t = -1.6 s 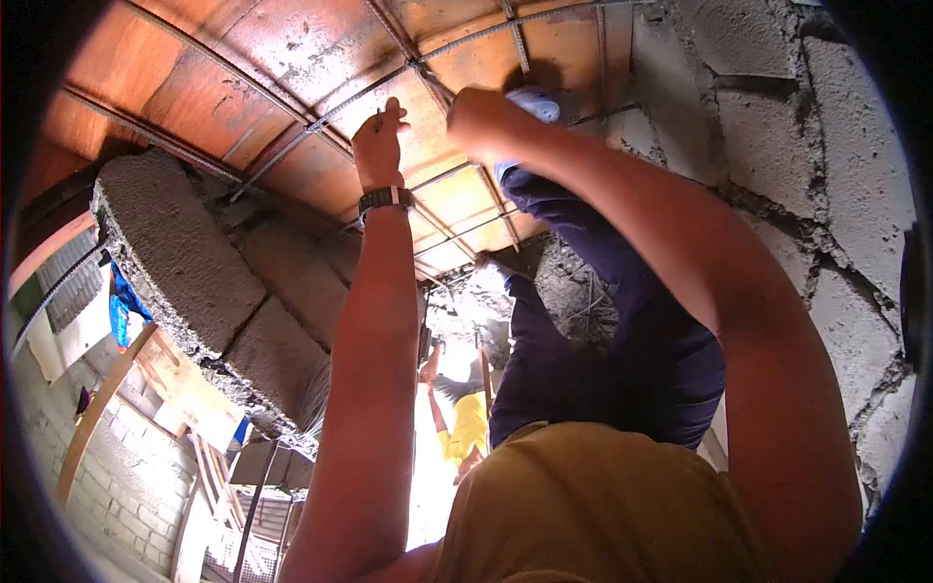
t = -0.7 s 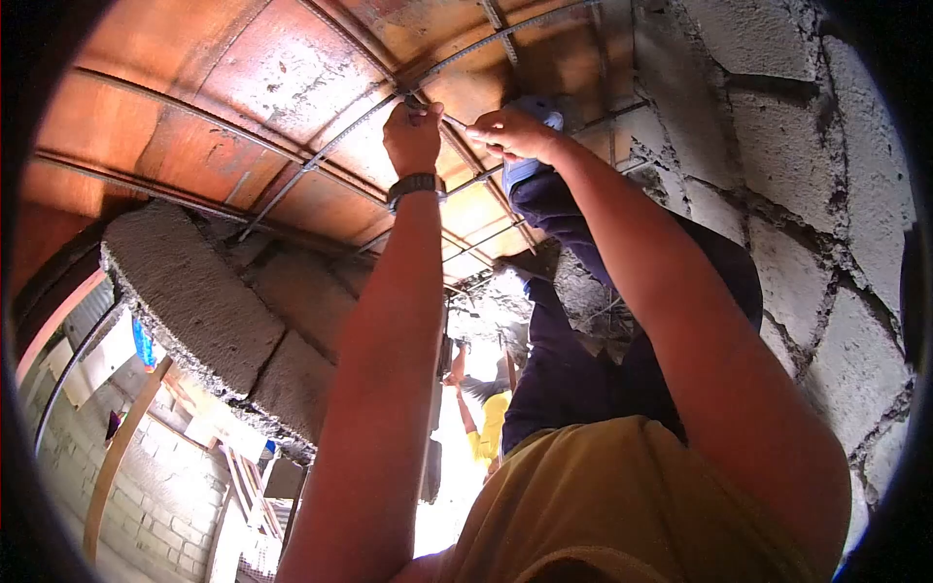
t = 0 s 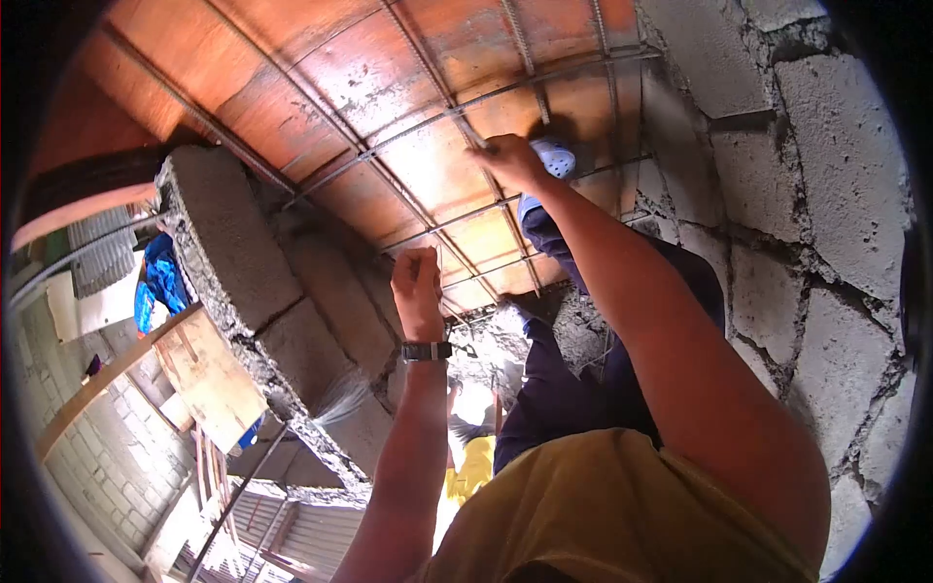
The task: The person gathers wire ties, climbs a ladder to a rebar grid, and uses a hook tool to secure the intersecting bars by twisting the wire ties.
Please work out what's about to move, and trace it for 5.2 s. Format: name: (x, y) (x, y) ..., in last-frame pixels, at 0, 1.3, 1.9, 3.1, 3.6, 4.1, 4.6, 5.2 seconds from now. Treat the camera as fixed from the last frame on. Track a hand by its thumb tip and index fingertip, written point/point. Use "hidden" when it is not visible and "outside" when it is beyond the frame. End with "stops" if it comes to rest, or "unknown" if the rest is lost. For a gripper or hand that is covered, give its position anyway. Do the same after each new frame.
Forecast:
metal rebar hook tool: (475, 147) (533, 397) (501, 389) (662, 210) (645, 107) (582, 102) (578, 101) (574, 115)
thin wire tie: hidden (488, 442) (509, 485) (630, 235) (518, 85) (546, 76) (538, 74) (546, 89)
left hand: (431, 249)/(435, 258) (399, 390)/(418, 394) (503, 415)/(505, 401) (537, 207)/(554, 206) (523, 98)/(528, 101) (525, 79)/(533, 85) (509, 60)/(517, 69) (544, 95)/(550, 107)
right hand: (466, 161)/(481, 162) (521, 444)/(514, 424) (509, 444)/(521, 406) (654, 199)/(659, 236) (643, 112)/(631, 124) (597, 119)/(601, 122) (587, 112)/(596, 120) (588, 116)/(591, 128)

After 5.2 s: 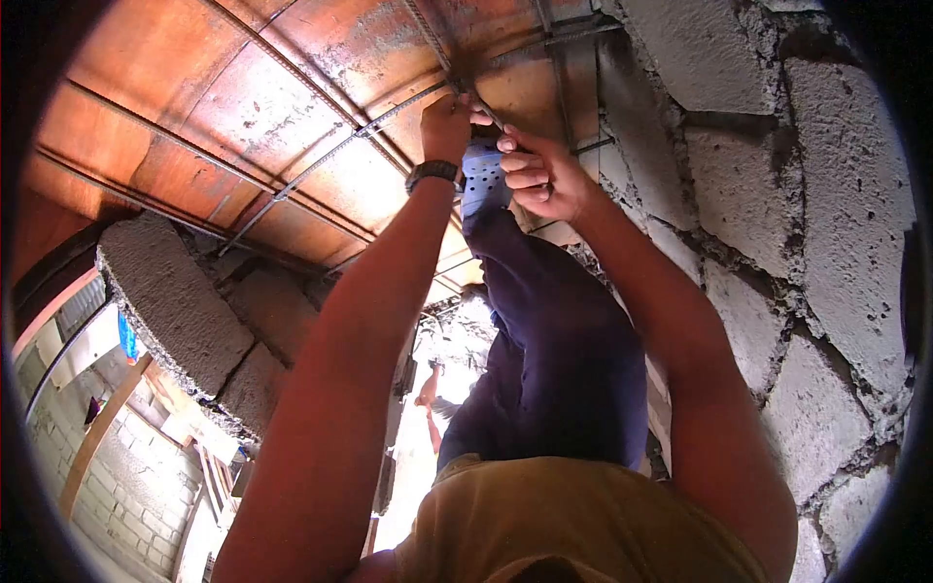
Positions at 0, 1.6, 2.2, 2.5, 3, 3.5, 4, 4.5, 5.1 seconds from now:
metal rebar hook tool: (499, 127) (512, 118) (490, 115) (494, 122) (531, 128) (441, 235) (420, 428) (475, 379) (670, 203)
thin wire tie: (464, 93) (459, 82) (460, 87) (458, 85) (457, 75) stops
thin wire tie: hidden hidden hidden hidden hidden hidden (454, 453) (480, 421) (645, 152)
left hand: (468, 96)/(478, 108) (476, 93)/(455, 104) (478, 97)/(455, 98) (479, 93)/(457, 97) (462, 122)/(454, 144) (398, 295)/(474, 303) (433, 448)/(465, 432) (473, 432)/(466, 425) (606, 187)/(600, 196)
right hand: (519, 124)/(521, 143) (530, 131)/(541, 149) (513, 126)/(510, 145) (497, 143)/(513, 166) (500, 151)/(507, 169) (455, 331)/(465, 304) (450, 471)/(460, 433) (493, 417)/(517, 398) (692, 160)/(662, 187)

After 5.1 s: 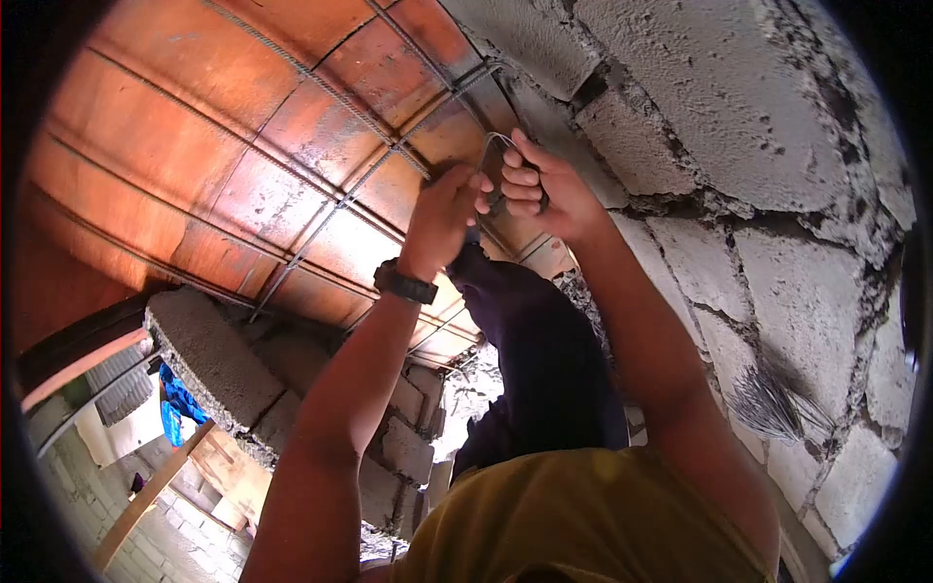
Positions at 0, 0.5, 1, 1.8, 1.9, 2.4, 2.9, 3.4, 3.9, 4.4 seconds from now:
metal rebar hook tool: (531, 169) (535, 163) (533, 169) (513, 137) (503, 123) (486, 114) (485, 116) (483, 123) (485, 127) (485, 132)
thin wire tie: (493, 143) (432, 101) (433, 101) (455, 96) (451, 96) (452, 98) (451, 96) (453, 94) (451, 95) (457, 101)
left hand: (473, 177)/(480, 187) (428, 103)/(429, 111) (435, 107)/(430, 106) (448, 101)/(453, 104) (439, 96)/(444, 98) (442, 96)/(448, 107) (433, 89)/(436, 95) (433, 82)/(441, 91) (436, 79)/(441, 87) (462, 105)/(473, 114)
right hand: (532, 130)/(518, 160) (537, 136)/(516, 162) (539, 139)/(510, 162) (527, 148)/(517, 163) (515, 139)/(518, 146) (499, 129)/(509, 127) (499, 130)/(509, 135) (500, 130)/(496, 147) (504, 135)/(495, 149) (498, 130)/(493, 143)

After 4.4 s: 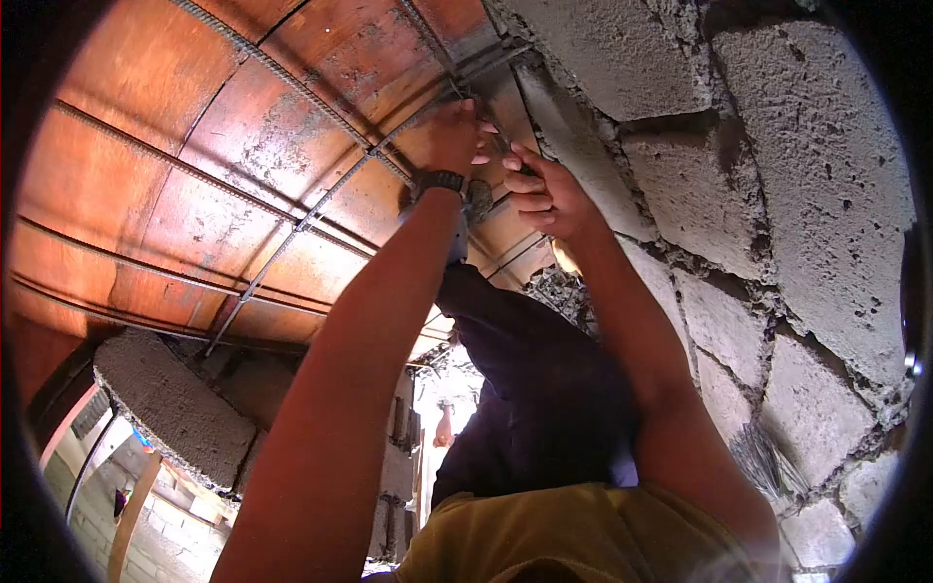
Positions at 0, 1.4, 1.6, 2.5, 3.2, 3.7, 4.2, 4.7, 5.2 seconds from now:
metal rebar hook tool: (506, 147) (507, 135) (503, 146) (499, 127) hidden hidden (260, 520) (241, 484) (270, 493)
left hand: (471, 99)/(482, 111) (494, 89)/(495, 106) (493, 99)/(478, 118) (480, 102)/(450, 95) (464, 126)/(430, 97) (417, 530)/(396, 520) (316, 555)/(313, 552) (316, 554)/(312, 547) (303, 549)/(304, 545)
right hand: (524, 145)/(518, 165) (501, 157)/(515, 157) (505, 168)/(512, 168) (508, 148)/(508, 176) (498, 149)/(500, 153) (443, 327)/(482, 355) (288, 507)/(329, 492) (283, 498)/(317, 460) (311, 509)/(340, 478)

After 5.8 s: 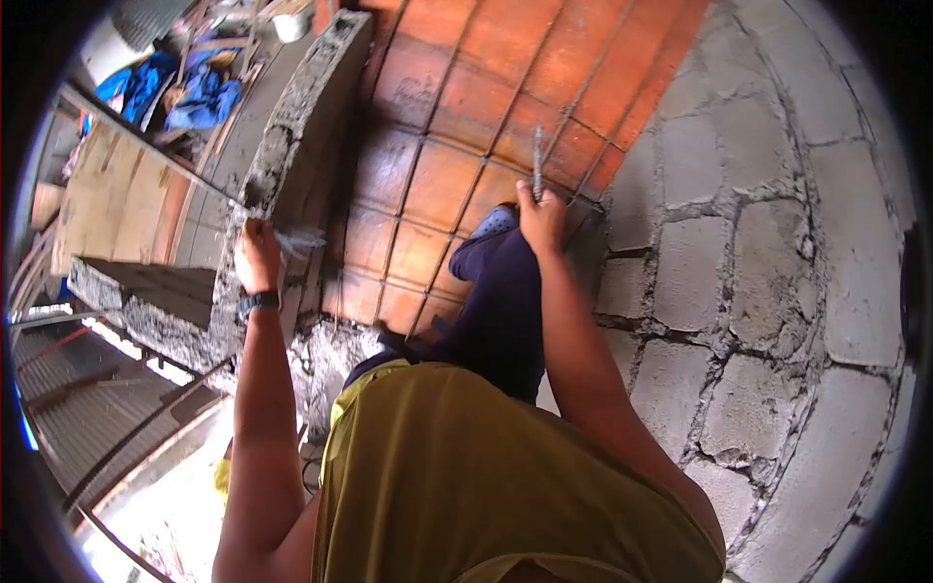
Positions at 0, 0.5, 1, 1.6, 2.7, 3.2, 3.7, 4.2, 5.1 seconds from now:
metal rebar hook tool: (538, 163) (540, 166) (538, 161) (402, 220) (461, 241) (424, 270) (417, 295) (414, 253) (427, 96)
thin wire tie: hidden hidden (222, 212) (372, 248) (421, 308) (415, 319) (411, 364) (403, 308) (409, 117)
left hand: (266, 222)/(263, 226) (254, 221)/(253, 224) (211, 203)/(213, 206) (369, 269)/(369, 263) (410, 323)/(401, 322) (425, 321)/(432, 318) (399, 367)/(392, 355) (398, 305)/(397, 310) (414, 137)/(418, 145)
right hand: (519, 183)/(528, 200) (528, 186)/(533, 201) (528, 182)/(531, 193) (397, 253)/(389, 258) (434, 288)/(436, 283) (413, 309)/(426, 314) (417, 346)/(427, 367) (419, 300)/(425, 323) (425, 107)/(426, 122)

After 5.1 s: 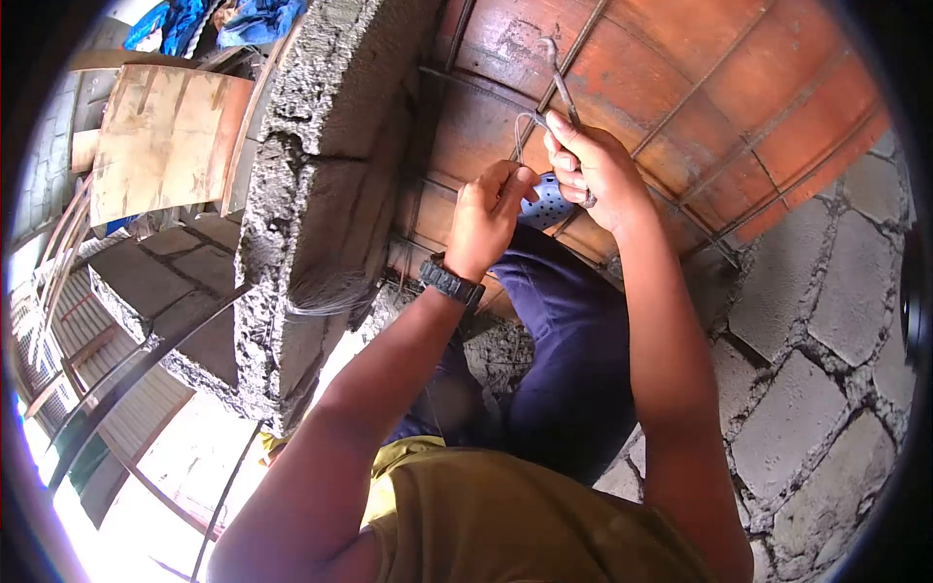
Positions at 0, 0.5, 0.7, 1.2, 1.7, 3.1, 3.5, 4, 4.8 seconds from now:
metal rebar hook tool: (566, 95) (569, 58) (574, 54) (506, 77) (482, 97) (458, 126) (436, 133) (446, 129) (458, 145)
thin wire tie: (523, 128) (445, 104) (452, 89) (443, 80) (441, 78) (444, 86) (448, 75) (443, 74) (442, 86)
left hand: (528, 172)/(534, 181) (441, 109)/(446, 106) (448, 96)/(456, 92) (434, 85)/(434, 93) (422, 79)/(424, 87) (436, 71)/(448, 80) (458, 77)/(454, 91) (449, 83)/(434, 95) (437, 88)/(439, 90)
right hand: (558, 118)/(556, 149) (580, 83)/(564, 110) (585, 82)/(566, 111) (516, 89)/(525, 101) (480, 95)/(477, 108) (440, 111)/(450, 112) (425, 141)/(426, 156) (441, 143)/(448, 153) (458, 139)/(454, 144)

